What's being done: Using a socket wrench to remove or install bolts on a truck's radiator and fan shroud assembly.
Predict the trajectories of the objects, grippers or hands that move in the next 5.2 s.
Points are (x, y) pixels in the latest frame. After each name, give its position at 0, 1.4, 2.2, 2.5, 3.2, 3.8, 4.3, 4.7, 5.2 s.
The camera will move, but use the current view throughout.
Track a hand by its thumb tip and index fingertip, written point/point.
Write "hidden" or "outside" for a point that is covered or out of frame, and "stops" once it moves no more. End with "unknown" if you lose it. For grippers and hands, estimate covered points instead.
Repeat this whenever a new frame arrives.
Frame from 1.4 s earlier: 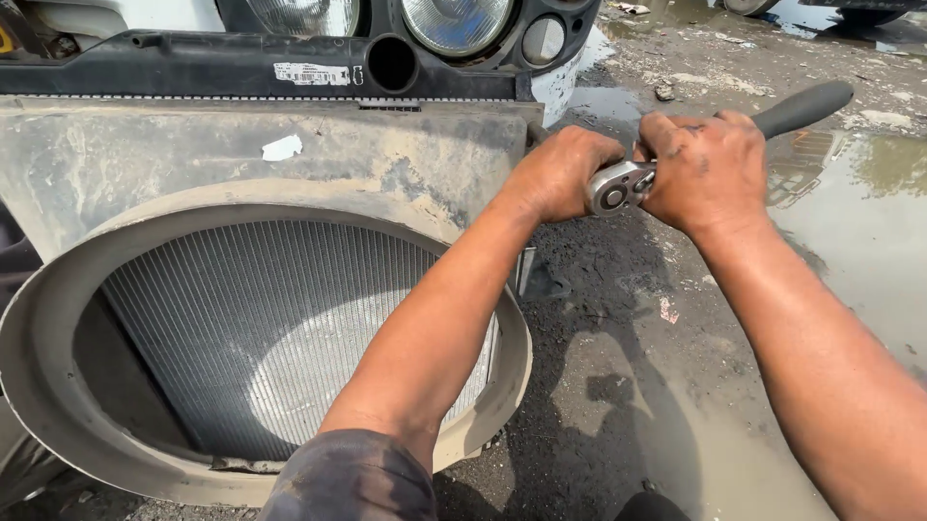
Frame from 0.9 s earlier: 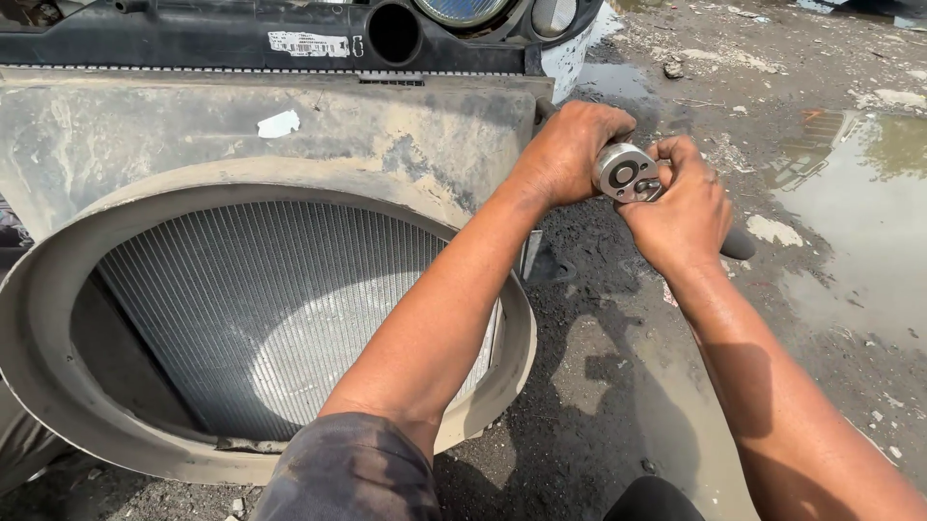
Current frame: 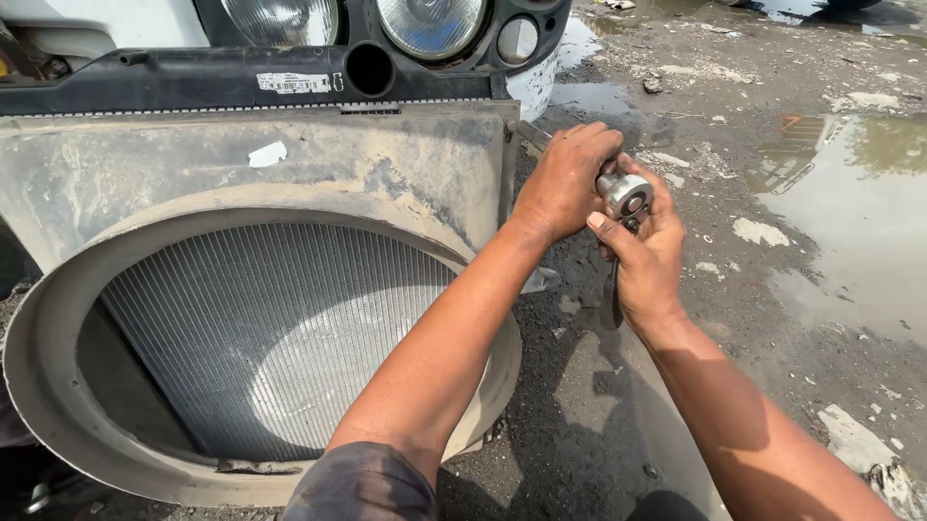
ratchet socket wrench with extension and black grip: (626, 205) (547, 459) (552, 459) (562, 453) (553, 479) (561, 479) (553, 481) (558, 436) (569, 470)
left hand: (607, 190)/(611, 163) (528, 493)/(519, 496) (549, 465)/(529, 465) (551, 450)/(544, 451) (507, 520)/(503, 499) (514, 486)/(515, 480) (534, 501)/(517, 498) (587, 437)/(574, 427) (544, 469)/(531, 458)
right hand: (594, 221)/(623, 169) (563, 432)/(553, 432) (542, 437)/(540, 438) (541, 438)/(533, 444) (530, 428)/(535, 442) (530, 430)/(535, 452) (529, 431)/(532, 442) (531, 423)/(533, 443) (537, 436)/(538, 455)

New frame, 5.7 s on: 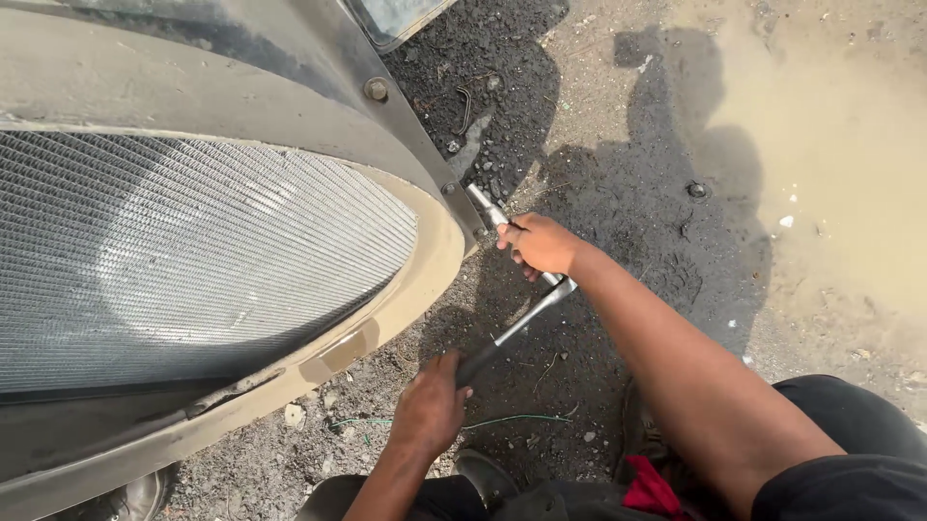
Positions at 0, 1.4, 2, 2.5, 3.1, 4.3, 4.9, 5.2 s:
ratchet socket wrench with extension and black grip: (547, 301) (523, 299) (521, 297) (525, 291) (521, 301) (522, 292) (567, 318) (534, 366)
left hand: (471, 394)/(461, 363) (444, 378)/(437, 364) (441, 388)/(415, 374) (498, 343)/(495, 324) (455, 375)/(443, 376) (503, 309)/(466, 256) (483, 379)/(450, 355) (538, 431)/(511, 391)
right hand: (502, 227)/(505, 249) (471, 215)/(475, 239) (470, 205)/(473, 235) (468, 206)/(470, 226) (465, 217)/(469, 233) (482, 232)/(480, 247) (523, 231)/(518, 254) (529, 290)/(528, 296)

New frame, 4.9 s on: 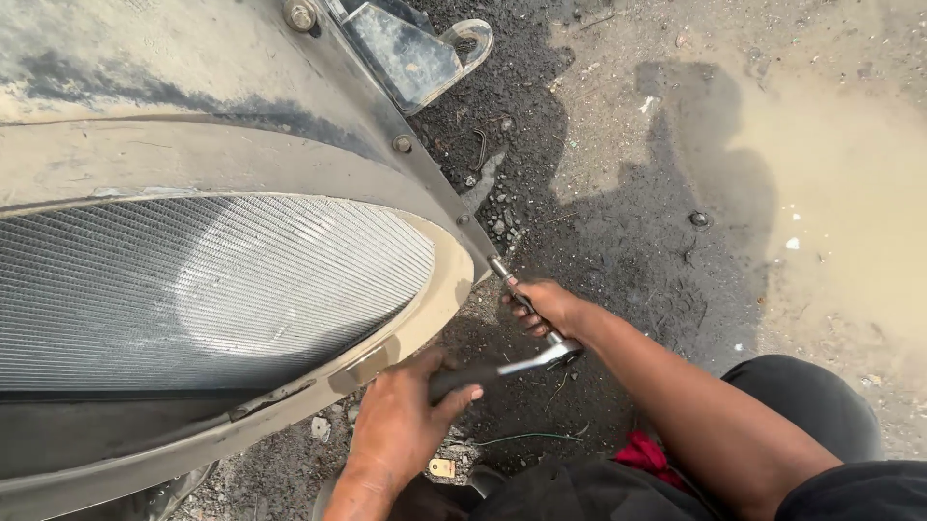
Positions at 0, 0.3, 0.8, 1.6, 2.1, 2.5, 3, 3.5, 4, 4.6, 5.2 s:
ratchet socket wrench with extension and black grip: (547, 356) (516, 400) (550, 342) outside outside outside outside outside hidden hidden outside
left hand: (479, 394)/(450, 375) (520, 454)/(496, 421) (518, 416)/(519, 406) outside outside outside outside outside outside unknown
right hand: (510, 283)/(504, 302) (513, 334)/(512, 340) (528, 360)/(523, 348) outside outside outside outside outside unknown

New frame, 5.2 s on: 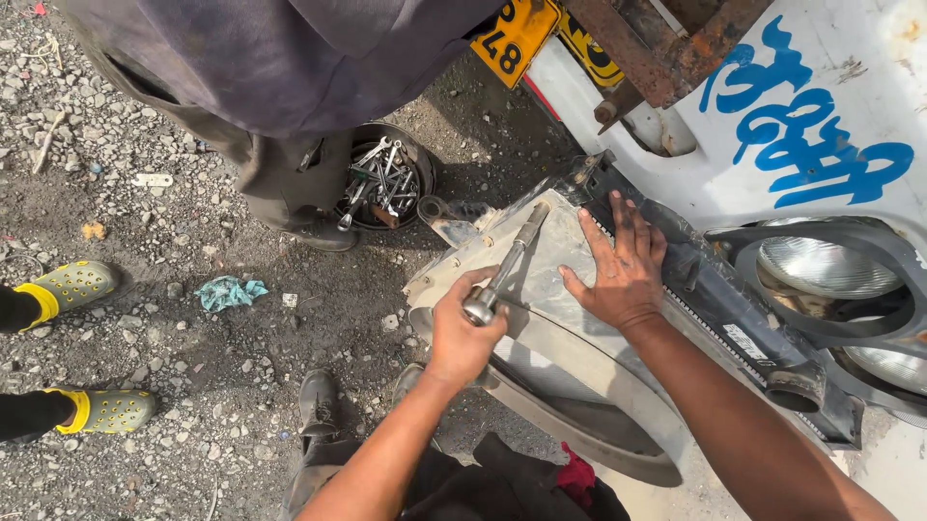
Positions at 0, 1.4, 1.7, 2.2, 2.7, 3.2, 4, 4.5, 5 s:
ratchet socket wrench with extension and black grip: (488, 297) (488, 292) (481, 306) (493, 330) (497, 326) (490, 293) (473, 302) (479, 298) (475, 285)
left hand: (488, 300)/(488, 270) (503, 312)/(500, 262) (509, 312)/(501, 267) (514, 304)/(502, 260) (506, 293)/(495, 265) (505, 293)/(499, 261) (498, 300)/(496, 261) stops

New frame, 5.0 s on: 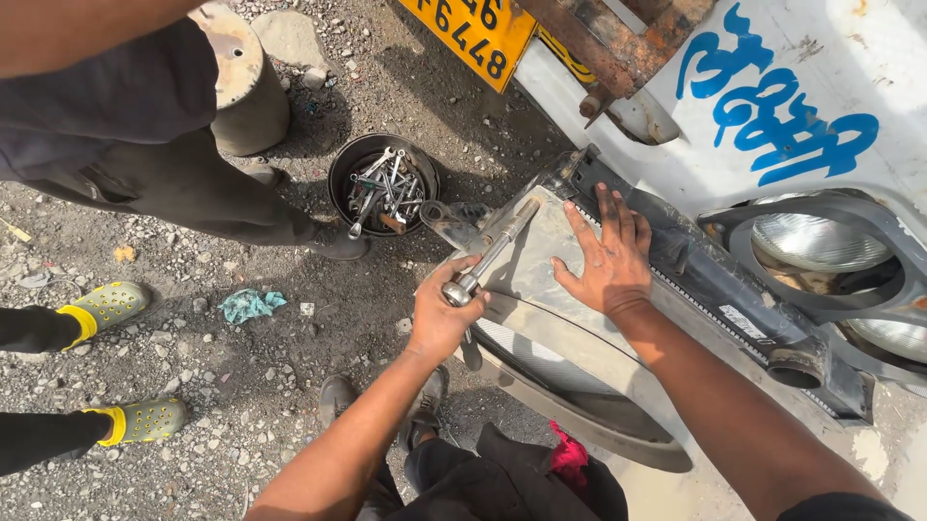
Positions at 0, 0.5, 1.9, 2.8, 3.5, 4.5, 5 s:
ratchet socket wrench with extension and black grip: (466, 287) (432, 332) (451, 326) (444, 319) (456, 320) (460, 298) (466, 304)
left hand: (486, 299)/(480, 262) (432, 302)/(434, 286) (442, 291)/(446, 294) (459, 303)/(462, 295) (469, 303)/(465, 286) (468, 308)/(465, 274) (472, 299)/(469, 283)
right hand: (555, 264)/(567, 202) (561, 261)/(576, 203) (575, 258)/(592, 203) (580, 261)/(598, 206) (578, 260)/(598, 206) (586, 259)/(604, 205) (586, 260)/(604, 206)

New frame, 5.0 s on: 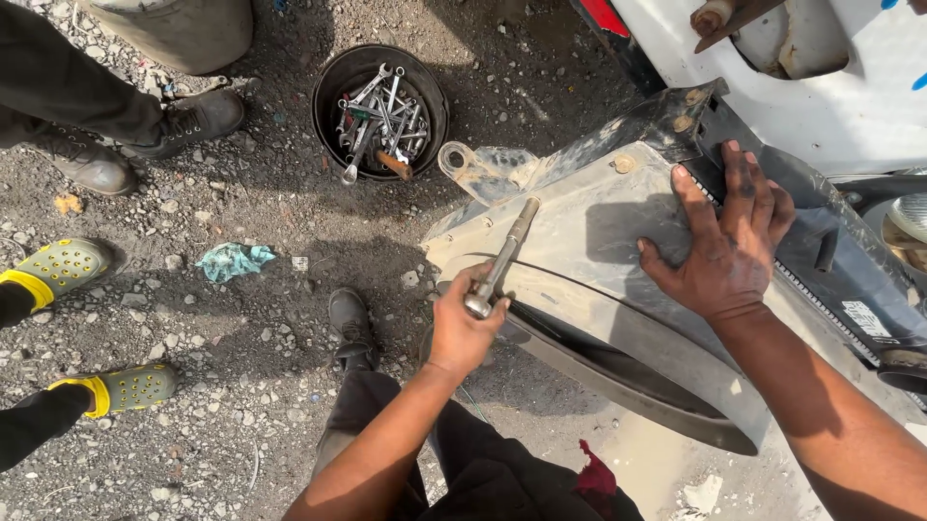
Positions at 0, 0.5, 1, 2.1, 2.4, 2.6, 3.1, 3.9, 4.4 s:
ratchet socket wrench with extension and black grip: (484, 297) (483, 320) (461, 292) (419, 305) (418, 303) (413, 300) (411, 292) (426, 291) (435, 297)
left hand: (492, 292)/(485, 269) (482, 289)/(483, 273) (482, 293)/(475, 261) (415, 274)/(421, 258) (414, 272)/(421, 258) (409, 267)/(418, 261) (403, 256)/(408, 268) (441, 289)/(435, 272) (434, 311)/(423, 290)
right hand: (641, 244)/(673, 175) (641, 245)/(675, 177) (638, 240)/(670, 175) (653, 239)/(693, 171) (652, 239)/(692, 171) (653, 244)/(692, 173) (661, 247)/(702, 176) (656, 239)/(694, 173) (655, 249)/(696, 180)

